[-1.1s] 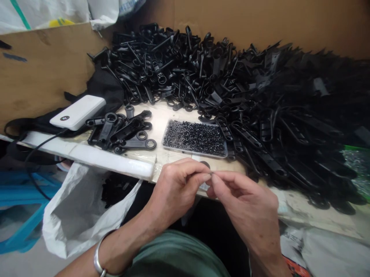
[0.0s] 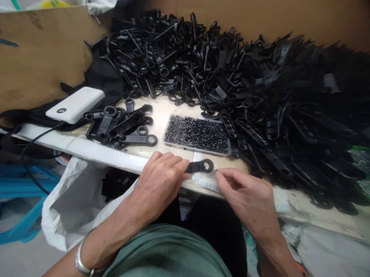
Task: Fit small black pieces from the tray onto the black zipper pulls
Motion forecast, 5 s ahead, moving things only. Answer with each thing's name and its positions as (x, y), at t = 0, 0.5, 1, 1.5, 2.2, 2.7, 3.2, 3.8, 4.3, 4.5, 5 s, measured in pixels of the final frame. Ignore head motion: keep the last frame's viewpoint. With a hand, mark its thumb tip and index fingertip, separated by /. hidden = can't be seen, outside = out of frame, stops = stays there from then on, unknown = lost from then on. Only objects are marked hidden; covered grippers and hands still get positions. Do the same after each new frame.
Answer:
black zipper pull with ring end: (195, 167) (206, 167) (209, 166) (212, 165) (210, 169) (202, 170) stops
left hand: (189, 173)/(188, 168) (204, 164)/(207, 167) (202, 164)/(209, 170) (205, 166)/(208, 172) (204, 165)/(210, 171) (197, 176)/(202, 173) (191, 177)/(200, 177) (192, 178)/(201, 176) (192, 176)/(199, 179) stops
right hand: (221, 173)/(216, 177) (226, 175)/(220, 179) (223, 175)/(219, 179) (221, 175)/(218, 178) (221, 174)/(219, 178) (220, 176)/(217, 179) (212, 176)/(216, 187) (212, 172)/(221, 185) (212, 174)/(215, 185) (220, 177)/(213, 184) (215, 174)/(215, 184)

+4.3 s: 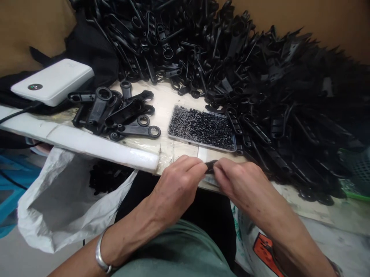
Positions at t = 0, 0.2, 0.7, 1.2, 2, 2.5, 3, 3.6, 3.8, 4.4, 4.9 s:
black zipper pull with ring end: (209, 166) (209, 166) (208, 166) (206, 166) (215, 168) (214, 166) (181, 141) (237, 163) (301, 135) (273, 131) (279, 136)
black zipper pull with ring end: (137, 131) (137, 131) (137, 131) (137, 131) (137, 131) (137, 131) (137, 131) (137, 131) (137, 131) (139, 130) (190, 157)
left hand: (199, 173)/(208, 176) (199, 172)/(207, 176) (202, 173)/(209, 174) (193, 172)/(210, 176) (201, 180)/(222, 177) (200, 179)/(222, 175) (164, 161)/(191, 148) (193, 172)/(211, 158) (136, 132)/(144, 122) (133, 128)/(129, 132) (180, 159)/(178, 161)
right hand: (220, 170)/(222, 182) (227, 174)/(220, 181) (221, 170)/(221, 180) (233, 173)/(230, 184) (238, 173)/(229, 158) (236, 168)/(229, 156) (232, 165)/(220, 154) (272, 147)/(258, 131) (328, 112)/(305, 100) (290, 124)/(275, 118) (221, 140)/(217, 140)

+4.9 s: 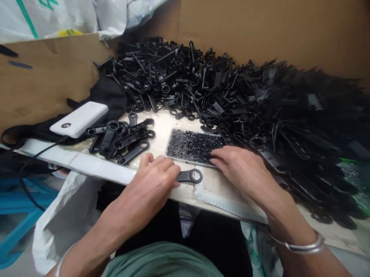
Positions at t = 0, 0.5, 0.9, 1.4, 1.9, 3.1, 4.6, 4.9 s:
black zipper pull with ring end: (185, 176) (187, 178) (193, 184) (193, 181) (194, 182) stops
left hand: (176, 179)/(175, 181) (177, 181)/(179, 186) (179, 180)/(180, 190) (187, 178)/(185, 183) (187, 187)/(191, 184) (189, 188)/(193, 187) (191, 148)/(190, 148) (194, 156)/(192, 152)
right hand: (215, 159)/(213, 159) (211, 154)/(208, 156) (219, 154)/(214, 154) (219, 167)/(215, 163) (211, 185)/(202, 185) (207, 188)/(205, 196) (213, 169)/(211, 166) (207, 167)/(207, 161)

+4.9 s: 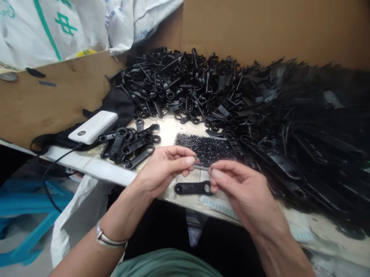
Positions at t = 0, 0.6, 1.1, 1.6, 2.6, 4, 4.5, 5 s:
black zipper pull with ring end: (193, 188) (193, 188) (193, 188) (193, 188) hidden (201, 190) stops
tiny black insert piece: (210, 169) (206, 169) (211, 169) (215, 174) (216, 182) hidden hidden hidden
left hand: (198, 161)/(196, 157) (207, 168)/(205, 165) (206, 170)/(211, 167) (210, 175)/(213, 177) (217, 183)/(222, 188) (191, 197)/(196, 196) (191, 197)/(200, 199) (190, 197)/(202, 195)
right hand: (212, 172)/(211, 166) (213, 171)/(213, 167) (213, 171)/(215, 168) (220, 177)/(220, 172) (218, 184)/(217, 181) (217, 197)/(217, 206) (209, 193)/(216, 206) (211, 193)/(216, 207)

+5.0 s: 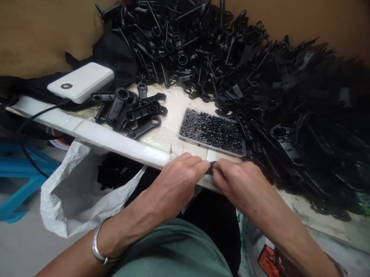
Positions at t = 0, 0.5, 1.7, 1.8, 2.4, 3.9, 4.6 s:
black zipper pull with ring end: (210, 167) (210, 167) (219, 168) (218, 169) (217, 165) (270, 136) (297, 137)
black zipper pull with ring end: (143, 111) (143, 111) (143, 111) (143, 111) (143, 111) (160, 115) (202, 163)
left hand: (197, 172)/(209, 172) (193, 172)/(205, 172) (202, 176)/(221, 178) (202, 176)/(219, 179) (194, 172)/(218, 170) (151, 124)/(154, 120) (193, 166)/(197, 165)
right hand: (218, 171)/(222, 183) (224, 173)/(223, 185) (239, 170)/(228, 158) (238, 171)/(228, 158) (231, 167)/(224, 153) (282, 142)/(272, 131) (260, 167)/(250, 159)

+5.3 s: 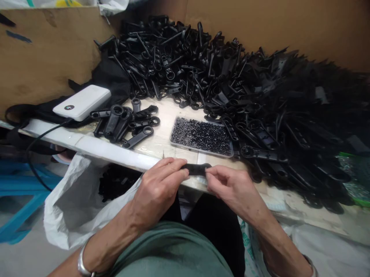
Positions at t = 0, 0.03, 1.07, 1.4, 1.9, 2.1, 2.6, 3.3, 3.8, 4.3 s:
left hand: (181, 175)/(190, 176) (181, 175)/(190, 176) (178, 166)/(183, 169) (169, 147)/(172, 151) (174, 135)/(174, 142) (178, 133)/(176, 142) (182, 123)/(184, 129) (181, 123)/(189, 127) (219, 142)/(210, 139) (223, 151)/(216, 146)
right hand: (207, 175)/(204, 181) (208, 176)/(204, 181) (213, 149)/(205, 150) (205, 137)/(202, 140) (211, 136)/(207, 139) (219, 142)/(214, 142) (222, 149)/(216, 150) (224, 153)/(222, 150) (225, 150)/(225, 147) (219, 158)/(225, 150)

